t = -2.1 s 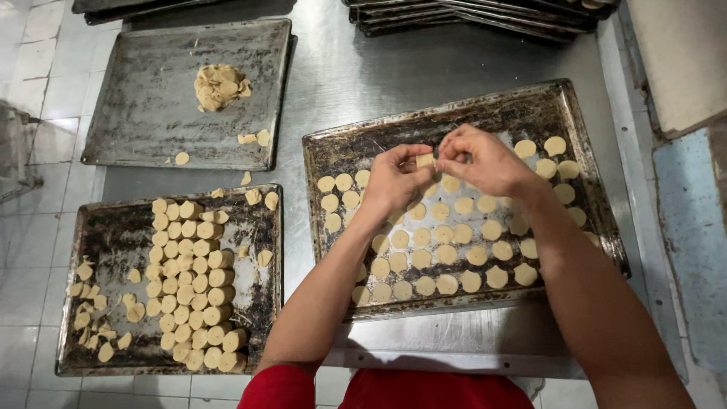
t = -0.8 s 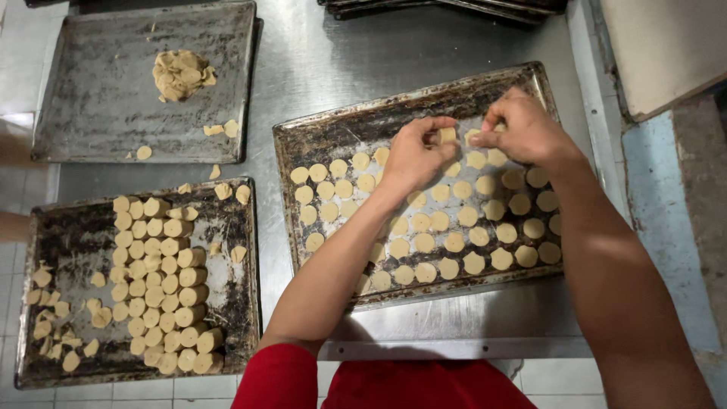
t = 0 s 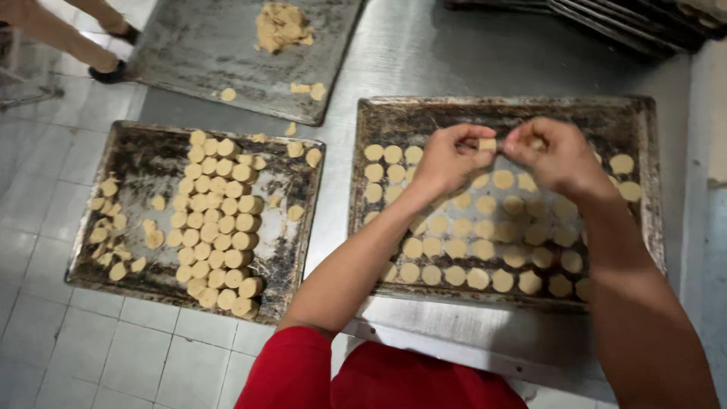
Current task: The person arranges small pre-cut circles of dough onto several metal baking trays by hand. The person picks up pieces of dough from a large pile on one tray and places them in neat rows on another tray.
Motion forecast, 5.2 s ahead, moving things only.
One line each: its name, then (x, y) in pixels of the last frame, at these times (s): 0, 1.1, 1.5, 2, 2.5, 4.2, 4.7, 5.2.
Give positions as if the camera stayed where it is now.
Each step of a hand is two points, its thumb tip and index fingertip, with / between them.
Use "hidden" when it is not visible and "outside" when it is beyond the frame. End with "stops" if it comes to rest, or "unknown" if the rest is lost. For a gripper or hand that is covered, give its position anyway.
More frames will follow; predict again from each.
small stack of dough circles: (486, 145) (379, 157) (345, 106) (363, 113) (360, 119) hidden hidden hidden
left hand: (493, 156)/(493, 136) (398, 173)/(392, 152) (340, 118)/(333, 115) (359, 111)/(354, 112) (362, 126)/(353, 128) (437, 116)/(431, 110) unknown
right hand: (506, 146)/(508, 144) (348, 130)/(339, 125) (355, 110)/(365, 114) (381, 113)/(395, 116) (370, 121)/(382, 121) unknown

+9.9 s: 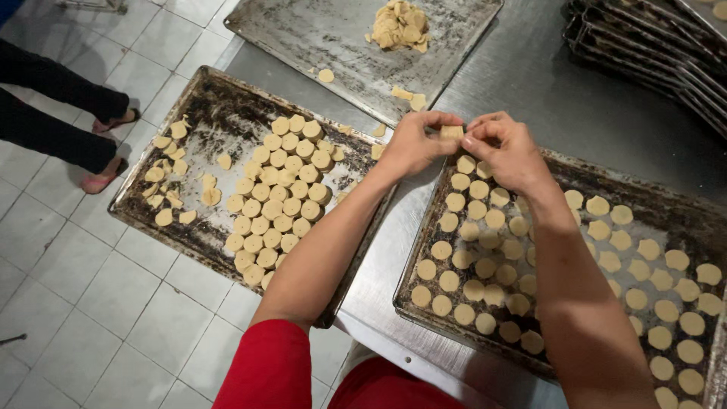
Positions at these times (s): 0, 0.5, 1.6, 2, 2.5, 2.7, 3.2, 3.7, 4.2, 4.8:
small stack of dough circles: (451, 133) (469, 138) (508, 155) (527, 165) (565, 175) (574, 179) (607, 188) (626, 193) (645, 195) (666, 207)
left hand: (457, 145)/(458, 124) (472, 147)/(473, 130) (510, 167)/(516, 147) (531, 176)/(534, 158) (567, 188)/(575, 170) (577, 189)/(582, 170) (604, 197)/(608, 177) (624, 201)/(616, 187) (641, 203)/(635, 199) (663, 214)/(654, 210)
right hand: (467, 141)/(469, 144) (484, 145)/(490, 147) (528, 167)/(535, 169) (544, 172)/(551, 175) (579, 184)/(581, 186) (596, 191)/(603, 193) (619, 197)/(624, 196) (646, 202)/(646, 201) (645, 207)/(652, 206) (677, 218)/(681, 219)

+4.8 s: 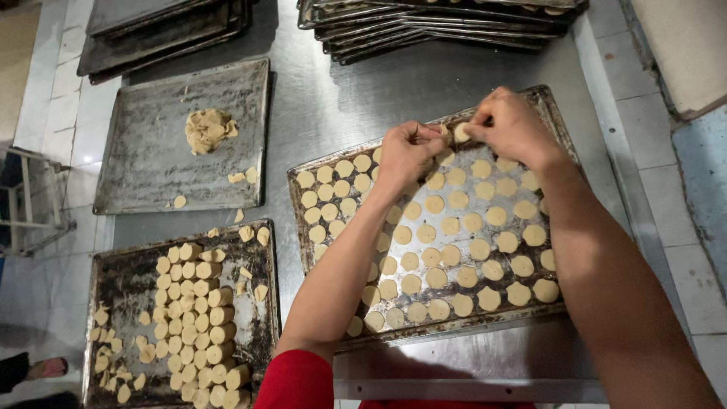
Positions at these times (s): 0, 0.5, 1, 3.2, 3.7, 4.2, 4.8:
small stack of dough circles: (443, 133) (479, 125) (486, 121) hidden hidden hidden hidden
small stack of dough circles: hidden hidden hidden (203, 240) hidden hidden (493, 129)
left hand: (444, 140)/(439, 140) (477, 128)/(477, 128) (483, 130)/(479, 124) (216, 248)/(204, 229) (425, 187)/(422, 163) (475, 143)/(464, 117) (503, 139)/(497, 118)
right hand: (459, 134)/(469, 130) (492, 125)/(500, 121) (518, 120)/(525, 118) (481, 156)/(492, 153) unknown

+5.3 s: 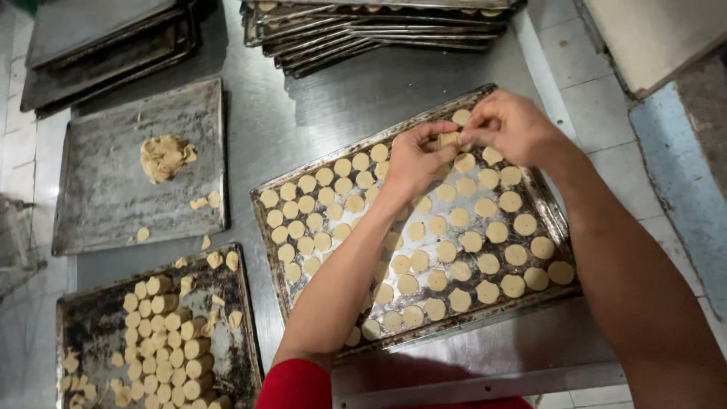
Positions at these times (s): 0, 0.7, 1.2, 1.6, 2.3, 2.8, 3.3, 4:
worn metal baking tray with rows of dough circles: (411, 227) (402, 231) (400, 242) (400, 242) (400, 242) (400, 242) (400, 242) (377, 248)
small stack of dough circles: (450, 140) (270, 252) (225, 336) (246, 286) (425, 115) (438, 121) (419, 123) (202, 310)
left hand: (454, 151)/(453, 131) (283, 258)/(272, 238) (234, 339)/(220, 322) (250, 301)/(242, 276) (425, 146)/(441, 123) (442, 132)/(442, 110) (424, 139)/(421, 114) (214, 310)/(201, 300)
right hand: (467, 141)/(472, 135) (537, 216)/(548, 214) (455, 161)/(460, 158) (420, 131)/(415, 127) (464, 139)/(470, 128) (453, 125)/(456, 124) (477, 121)/(482, 111) (537, 276)/(545, 261)

